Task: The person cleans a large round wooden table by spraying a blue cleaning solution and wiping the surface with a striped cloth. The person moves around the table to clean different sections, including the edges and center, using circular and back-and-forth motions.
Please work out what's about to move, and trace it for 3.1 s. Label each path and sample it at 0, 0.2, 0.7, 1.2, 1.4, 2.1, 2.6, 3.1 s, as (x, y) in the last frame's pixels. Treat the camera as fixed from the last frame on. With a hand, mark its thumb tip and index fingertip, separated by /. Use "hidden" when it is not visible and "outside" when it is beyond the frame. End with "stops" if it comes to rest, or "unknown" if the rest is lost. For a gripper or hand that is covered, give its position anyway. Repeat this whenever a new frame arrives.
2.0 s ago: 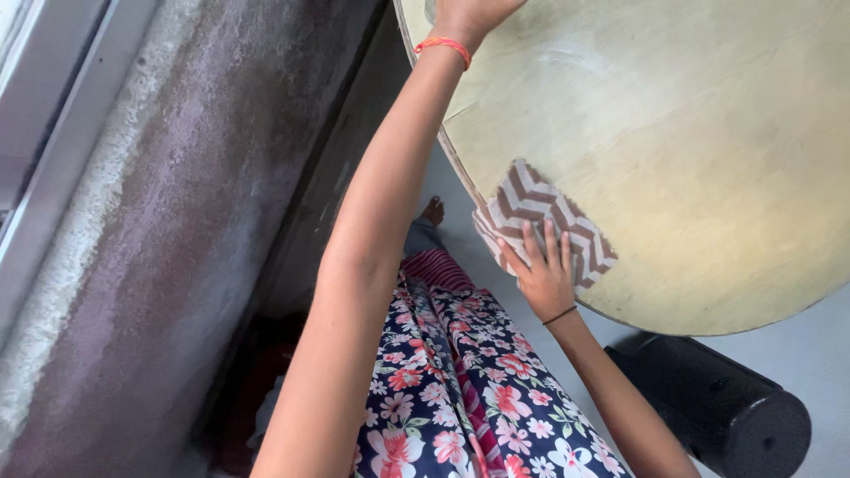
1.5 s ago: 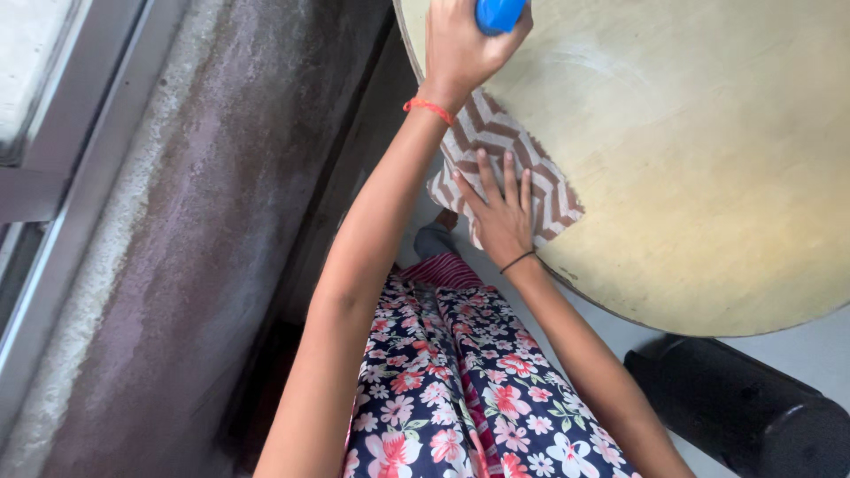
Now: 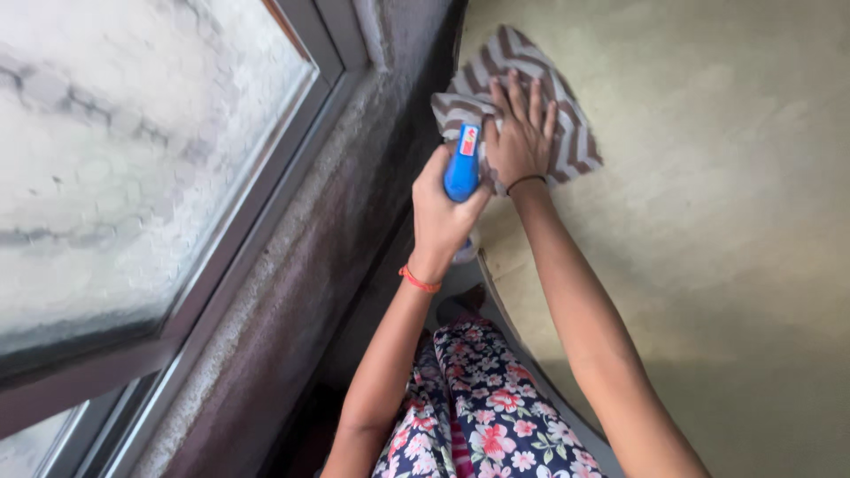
brown and white zigzag cloth: (521, 112) (572, 87) (581, 81) (562, 107) (506, 100) (478, 79) (480, 64) outside
spray bottle with blue head: (462, 189) (476, 156) (466, 129) (548, 144) (534, 157) (521, 149) (527, 147) (542, 131)
left hand: (488, 177)/(470, 154) (514, 137)/(480, 126) (496, 107)/(470, 95) (580, 150)/(570, 121) (569, 163)/(561, 134) (541, 153)/(545, 117) (547, 158)/(553, 113) (563, 137)/(565, 96)
right hand: (491, 121)/(500, 80) (544, 82)/(564, 50) (574, 58)/(595, 40) (520, 136)/(529, 94) (482, 149)/(466, 109) (464, 103)/(450, 87) (483, 86)/(453, 68) outside

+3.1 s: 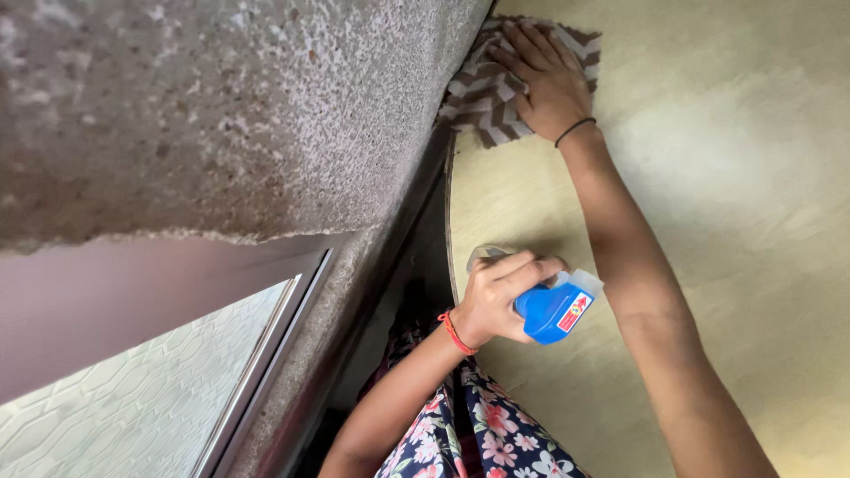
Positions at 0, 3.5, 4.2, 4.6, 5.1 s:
brown and white zigzag cloth: (518, 80) (609, 279) (581, 257) (570, 165) (491, 144)
spray bottle with blue head: (537, 299) (516, 134) (523, 145) (497, 211) (457, 261)
left hand: (558, 302)/(559, 268) (558, 82)/(529, 85) (551, 102)/(524, 109) (520, 204)/(513, 189) (488, 248)/(475, 230)
right hand: (515, 87)/(494, 50) (594, 292)/(628, 258) (546, 283)/(577, 241) (527, 186)/(557, 140) (459, 155)/(458, 135)

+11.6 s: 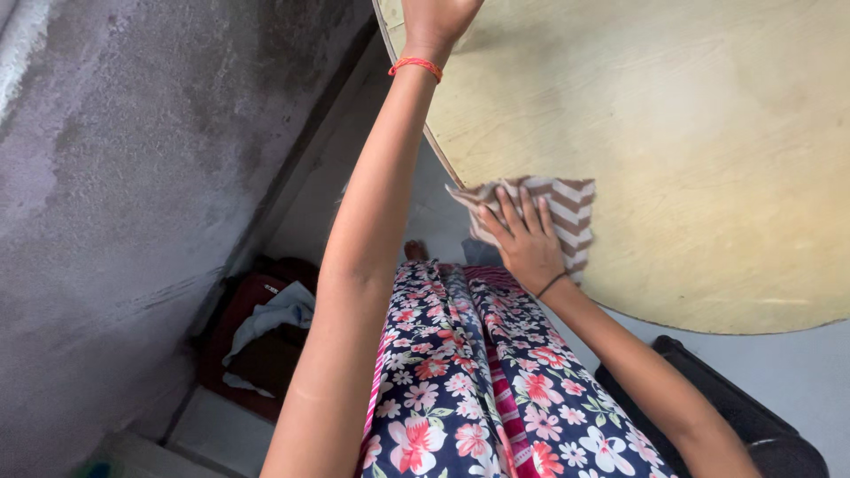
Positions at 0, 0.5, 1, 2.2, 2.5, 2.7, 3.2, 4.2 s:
brown and white zigzag cloth: (534, 223) (492, 175) (499, 157) outside outside outside (487, 134) (573, 216)
spray bottle with blue head: hidden hidden hidden outside (418, 22) (401, 42) (444, 19) (525, 90)
right hand: (499, 237)/(480, 205) (459, 202)/(444, 162) (477, 148)/(485, 99) outside outside outside (436, 157)/(418, 125) (548, 213)/(563, 177)

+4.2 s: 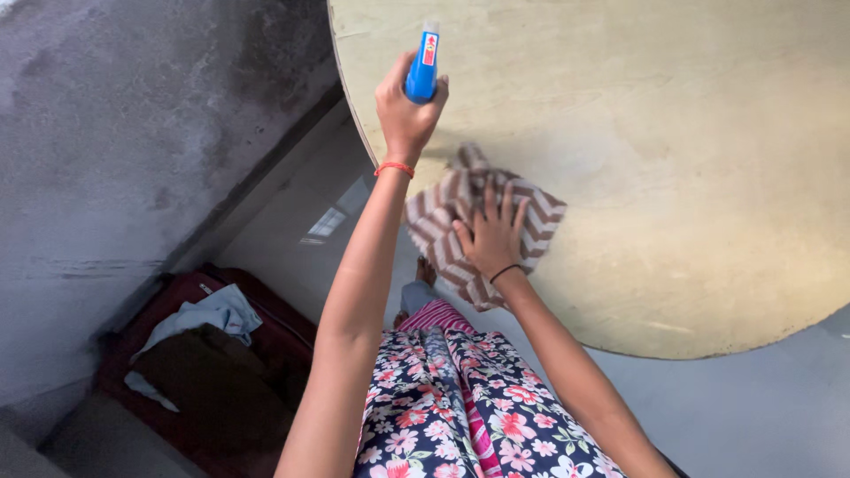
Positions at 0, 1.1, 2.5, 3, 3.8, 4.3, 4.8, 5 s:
brown and white zigzag cloth: (483, 228) (475, 249) (512, 283) (429, 203) (480, 264) (525, 287) (624, 191) (610, 155)
spray bottle with blue head: (422, 88) (416, 96) (426, 100) (416, 98) (412, 94) (473, 162) (505, 188) (504, 187)
left hand: (444, 79)/(424, 58) (437, 84)/(417, 57) (446, 85)/(425, 86) (437, 84)/(419, 61) (433, 85)/(418, 65) (493, 153)/(481, 132) (525, 174)/(516, 159) (521, 170)/(514, 157)
right hand: (461, 222)/(477, 193) (453, 253)/(448, 212) (492, 303)/(470, 285) (393, 222)/(384, 199) (450, 278)/(453, 239) (504, 310)/(496, 275) (604, 189)/(607, 149) (584, 152)/(600, 113)

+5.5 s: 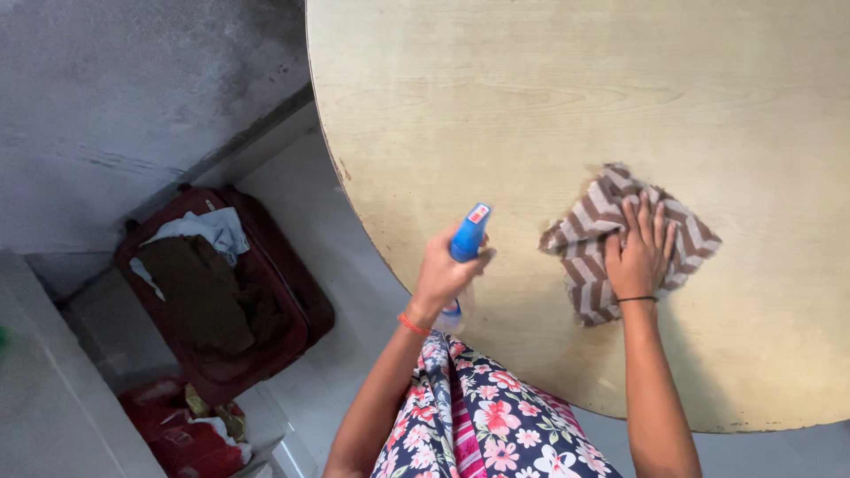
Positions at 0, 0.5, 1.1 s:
brown and white zigzag cloth: (627, 244) (548, 177) (656, 304)
left hand: (491, 251)/(481, 242) (491, 265)/(482, 258) (477, 230)/(464, 218)
right hand: (608, 233)/(617, 196) (523, 172)/(541, 166) (618, 294)/(629, 291)

